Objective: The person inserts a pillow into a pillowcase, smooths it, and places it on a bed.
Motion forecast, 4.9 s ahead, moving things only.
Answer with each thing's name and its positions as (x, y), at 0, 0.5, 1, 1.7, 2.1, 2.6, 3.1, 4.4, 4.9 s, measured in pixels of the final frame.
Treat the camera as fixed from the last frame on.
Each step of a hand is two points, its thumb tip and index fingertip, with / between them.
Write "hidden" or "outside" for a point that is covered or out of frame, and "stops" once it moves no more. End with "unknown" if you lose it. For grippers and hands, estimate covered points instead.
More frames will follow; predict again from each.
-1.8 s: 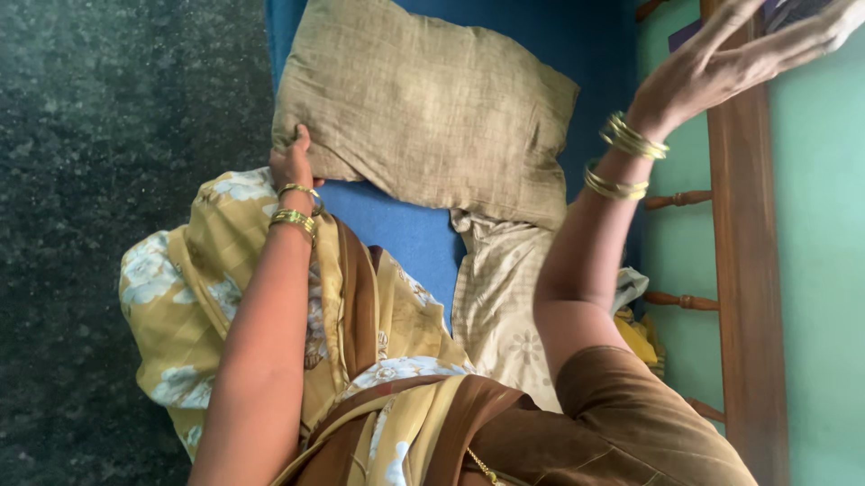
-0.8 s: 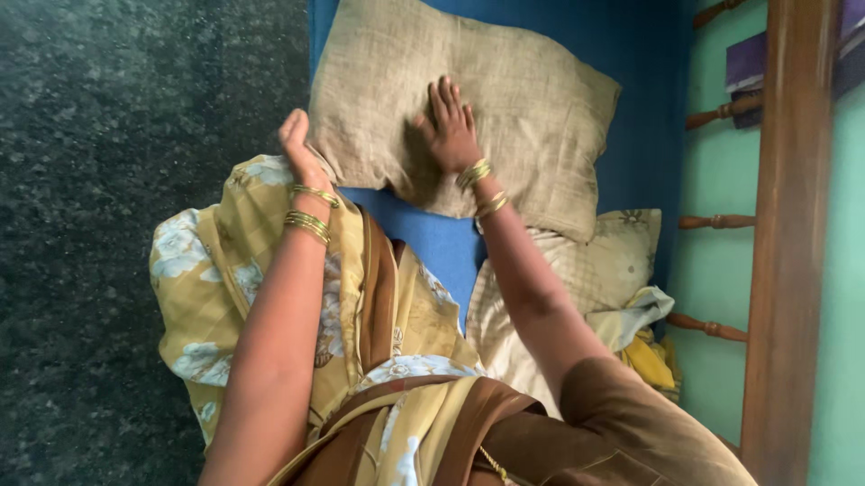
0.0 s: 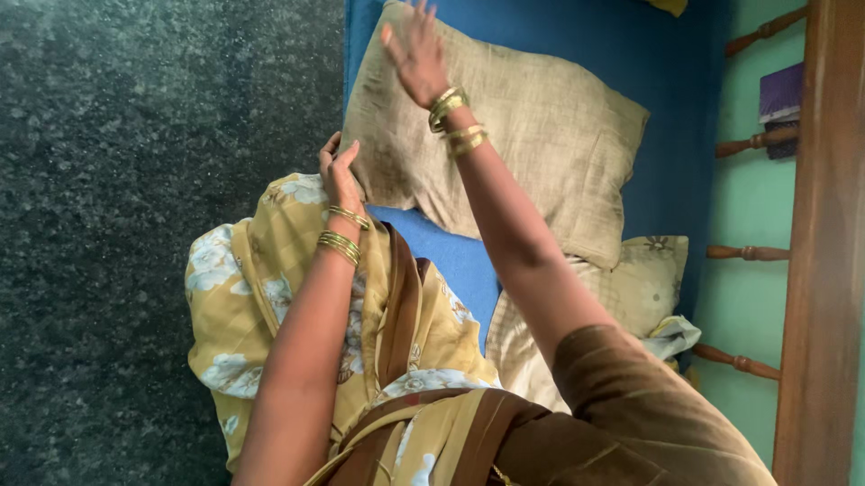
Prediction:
plain beige pillow: (493, 142) (495, 145) (491, 141) (492, 139) (497, 140) (495, 145) (491, 136) (483, 170) (474, 109)
left hand: (353, 146)/(339, 134) (369, 149)/(347, 129) (381, 159)/(350, 116) (381, 150)/(346, 115) (386, 148)/(347, 117) (386, 151)/(345, 127) (384, 149)/(338, 127) (528, 141)/(524, 106) (507, 206)/(515, 130)
right hand: (385, 40)/outside (377, 185)/(375, 148) (501, 111)/(554, 73) (517, 108)/(561, 83) (592, 146)/(647, 132) (576, 187)/(620, 174) (616, 133)/(619, 142) (547, 216)/(594, 188) outside

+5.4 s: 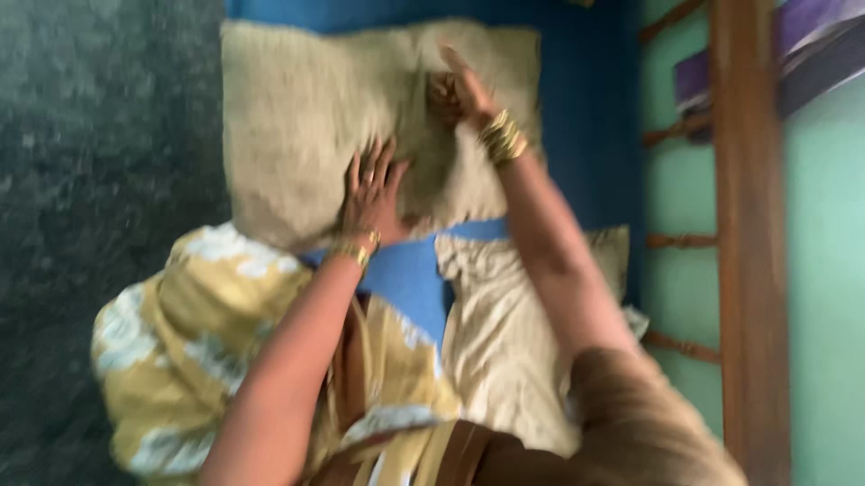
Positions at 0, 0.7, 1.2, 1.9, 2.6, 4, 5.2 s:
plain beige pillow: (381, 128) (369, 130) (378, 139) (393, 147) (397, 145) (433, 167) (429, 155)
left hand: (423, 223)/(403, 160) (426, 215)/(406, 148) (423, 220)/(411, 155) (306, 181)/(237, 181) (301, 180)/(241, 184) (352, 198)/(322, 173) (270, 196)/(273, 195)
right hand: (410, 59)/(428, 89) (467, 31)/(468, 60) (538, 125)/(524, 143) (535, 151)/(520, 181) (498, 196)/(521, 206) (485, 144)/(545, 107) (297, 197)/(308, 145)

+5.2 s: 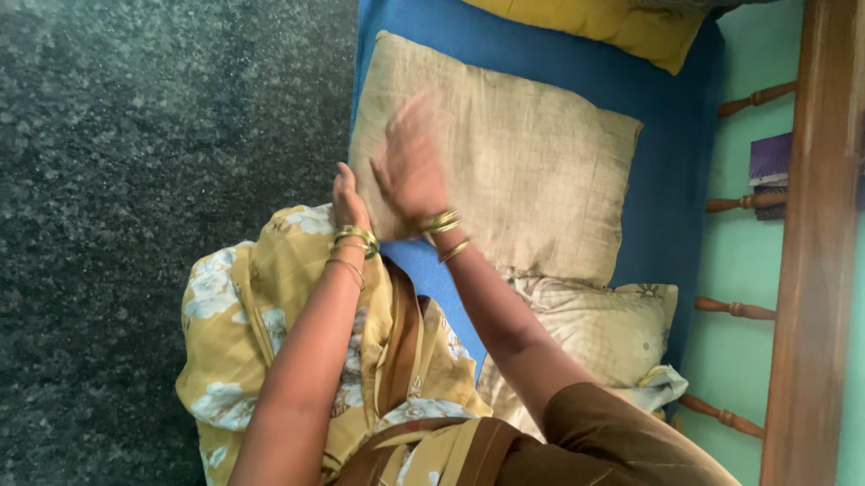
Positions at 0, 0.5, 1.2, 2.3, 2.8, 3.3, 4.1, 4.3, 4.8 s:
plain beige pillow: (495, 159) (476, 150) (476, 143) (501, 146) (480, 141) (474, 142) (489, 153) (481, 154) (481, 148)
left hand: (347, 163)/(345, 166) (388, 175)/(363, 141) (375, 160)/(326, 141) (404, 168)/(363, 142) (377, 153)/(332, 139) (375, 153)/(332, 145) (383, 157)/(368, 144) (363, 144)/(344, 149) (383, 155)/(343, 154)
right hand: (380, 165)/(403, 121) (544, 128)/(600, 121) (496, 80)/(558, 58) (608, 129)/(661, 125) (776, 113)/(827, 126) (650, 108)/(694, 100) (494, 184)/(548, 165) (453, 158)/(482, 127) (402, 185)/(428, 144)

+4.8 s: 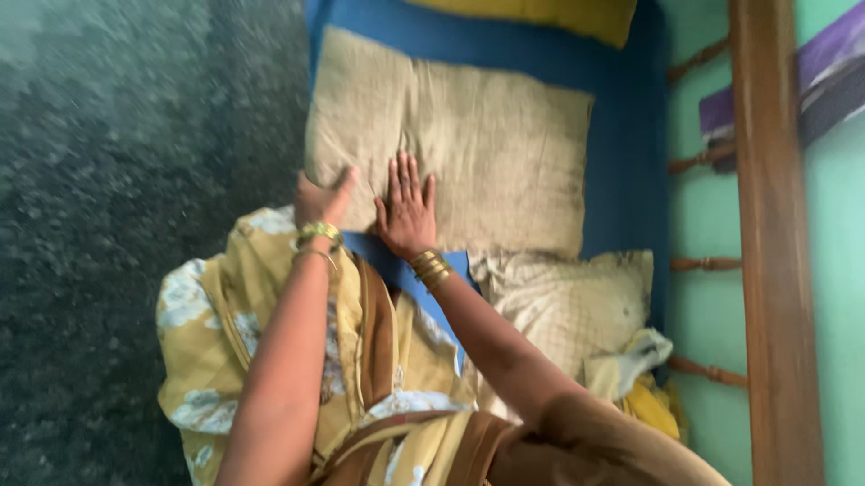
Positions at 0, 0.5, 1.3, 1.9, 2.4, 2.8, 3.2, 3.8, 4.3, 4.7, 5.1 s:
plain beige pillow: (449, 151) (465, 164) (460, 189) (486, 199) (469, 191) (475, 195) (429, 132) (417, 125) (415, 138) stops
left hand: (355, 170)/(317, 173) (374, 152)/(372, 149) (354, 131)/(325, 129) (394, 187)/(380, 172) (384, 198)/(354, 183) (371, 195)/(351, 169) (345, 167)/(294, 154) (349, 177)/(333, 162) (320, 160)/(315, 150) (319, 157)/(314, 147) (328, 162)/(322, 153)
right hand: (376, 196)/(397, 154) (522, 227)/(533, 198) unknown

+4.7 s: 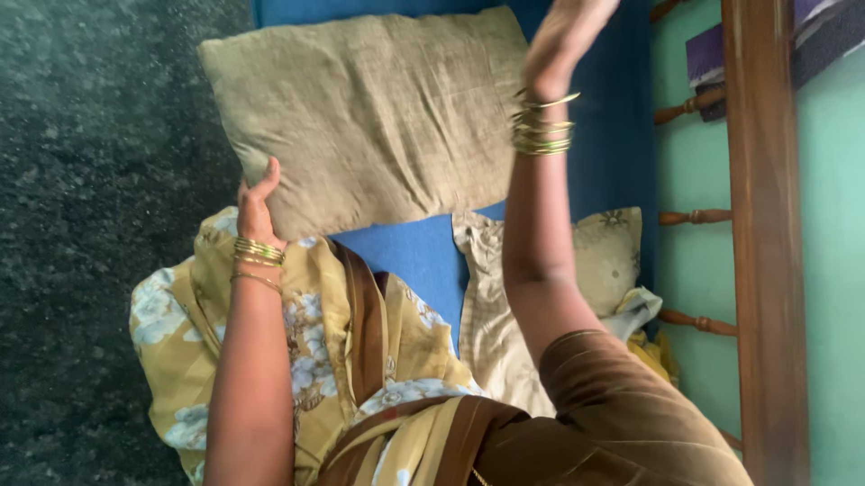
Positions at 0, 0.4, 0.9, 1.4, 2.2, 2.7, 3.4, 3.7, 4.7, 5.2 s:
plain beige pillow: (376, 119) (381, 116) (390, 125) (403, 148) (423, 164) (420, 170) (492, 173) (468, 164) (343, 357) (343, 357)
yellow and gray striped pillowcase: (645, 344) (645, 344) (645, 344) (645, 344) (645, 344) (645, 344) (645, 344) (645, 344) (172, 344) (202, 286)
left hand: (276, 163)/(272, 148) (289, 165)/(282, 152) (298, 164)/(281, 145) (321, 186)/(281, 161) (273, 191)/(250, 160) (308, 190)/(269, 178) (311, 183)/(270, 140) (305, 168)/(285, 142) (88, 323)/(94, 302) (49, 400)/(25, 399)

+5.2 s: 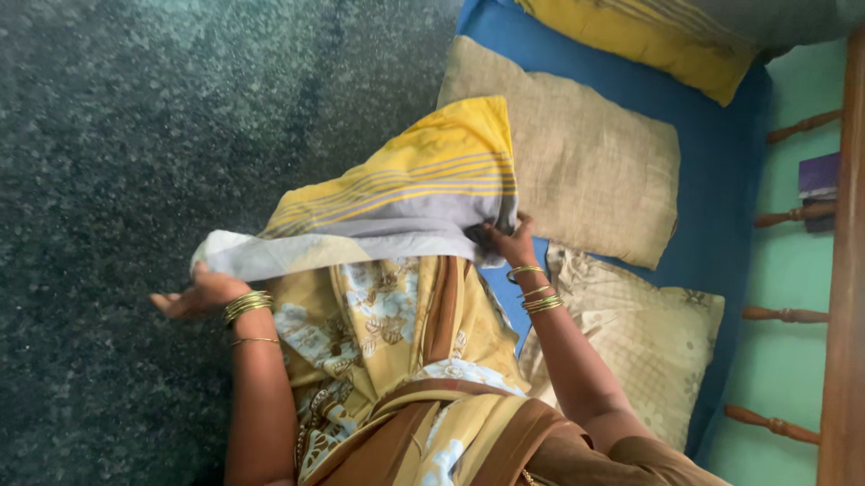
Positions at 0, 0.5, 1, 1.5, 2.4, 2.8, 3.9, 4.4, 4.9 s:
yellow and gray striped pillowcase: (385, 196) (380, 205) outside (377, 161) (384, 145) (401, 144) (358, 184) (364, 218) (374, 226)
left hand: (230, 242)/(210, 236) (379, 164)/(383, 135) outside (319, 191)/(317, 172) (334, 172)/(316, 143) (402, 151)/(400, 136) unknown
right hand: (491, 216)/(511, 206) (426, 181)/(405, 157) outside (449, 148)/(448, 138) (459, 165)/(439, 146) (405, 154)/(409, 58) (550, 107)/(531, 89) (457, 191)/(445, 189) (472, 167)/(471, 153)

